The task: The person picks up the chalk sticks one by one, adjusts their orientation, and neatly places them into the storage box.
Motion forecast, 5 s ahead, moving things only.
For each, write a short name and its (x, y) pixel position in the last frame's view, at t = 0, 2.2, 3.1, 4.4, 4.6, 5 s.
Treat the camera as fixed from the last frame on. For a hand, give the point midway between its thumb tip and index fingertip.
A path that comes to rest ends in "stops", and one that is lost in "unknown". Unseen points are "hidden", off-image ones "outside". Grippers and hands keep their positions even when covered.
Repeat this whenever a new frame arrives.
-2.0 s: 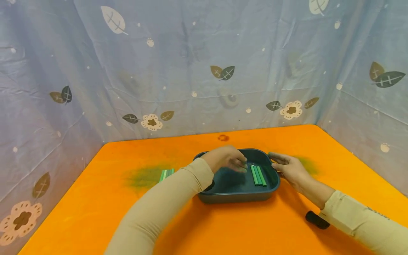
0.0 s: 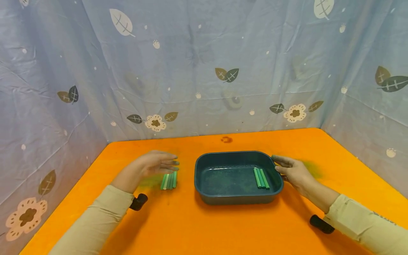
green chalk stick: (163, 182) hidden (166, 175) (191, 166) (197, 165) (207, 164)

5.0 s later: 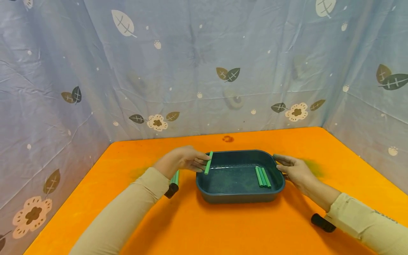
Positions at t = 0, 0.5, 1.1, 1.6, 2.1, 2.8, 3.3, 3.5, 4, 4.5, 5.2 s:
green chalk stick: (208, 163) (222, 162) (239, 160) (246, 165) (250, 175) (255, 177) stops
left hand: (211, 160) (225, 159) (243, 158) (250, 164) (255, 173) (254, 171) (247, 161) (239, 158) (221, 153) (207, 159) (187, 162)

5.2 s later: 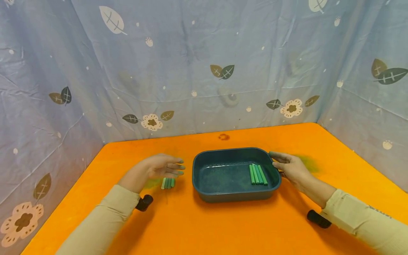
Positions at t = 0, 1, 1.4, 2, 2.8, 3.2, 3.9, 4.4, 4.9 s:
pale yellow-green chalk stick: (163, 183) (163, 183) (163, 183) (162, 178) (161, 173) (166, 169) (186, 161) (202, 158) (213, 158)
left hand: (182, 162) (161, 172) unknown

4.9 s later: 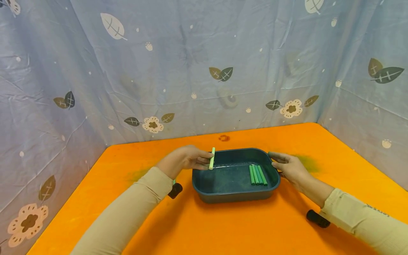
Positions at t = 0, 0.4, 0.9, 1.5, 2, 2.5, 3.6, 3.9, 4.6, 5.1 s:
pale yellow-green chalk stick: (212, 159) (221, 158) (229, 160) (239, 162) (244, 171) (248, 174) stops
left hand: (214, 158) (223, 157) (231, 159) (242, 162) (246, 170) (249, 172) (231, 154) (220, 154) (198, 159) (184, 162)

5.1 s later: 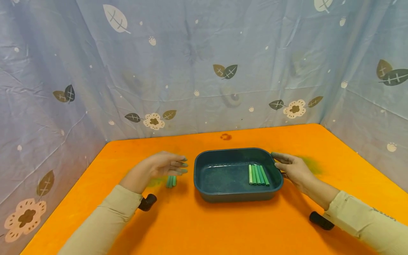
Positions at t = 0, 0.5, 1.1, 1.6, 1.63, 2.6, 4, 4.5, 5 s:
gray-green chalk stick: (169, 182) (169, 182) (169, 182) (169, 182) (169, 182) (168, 179) (184, 169) (195, 164) (209, 163)
left hand: (186, 160) (174, 164) (165, 170) (168, 177) (168, 177) (168, 178) (186, 168) (197, 162) (210, 162)

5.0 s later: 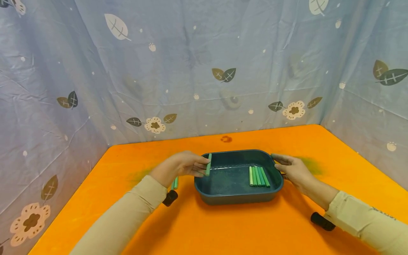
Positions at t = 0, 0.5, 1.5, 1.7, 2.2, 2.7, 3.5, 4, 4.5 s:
gray-green chalk stick: (208, 164) (219, 163) (236, 160) (239, 165) (245, 174) (249, 175) stops
left hand: (210, 164) (221, 162) (239, 160) (243, 165) (247, 173) (250, 175) (241, 159) (217, 150) (198, 156)

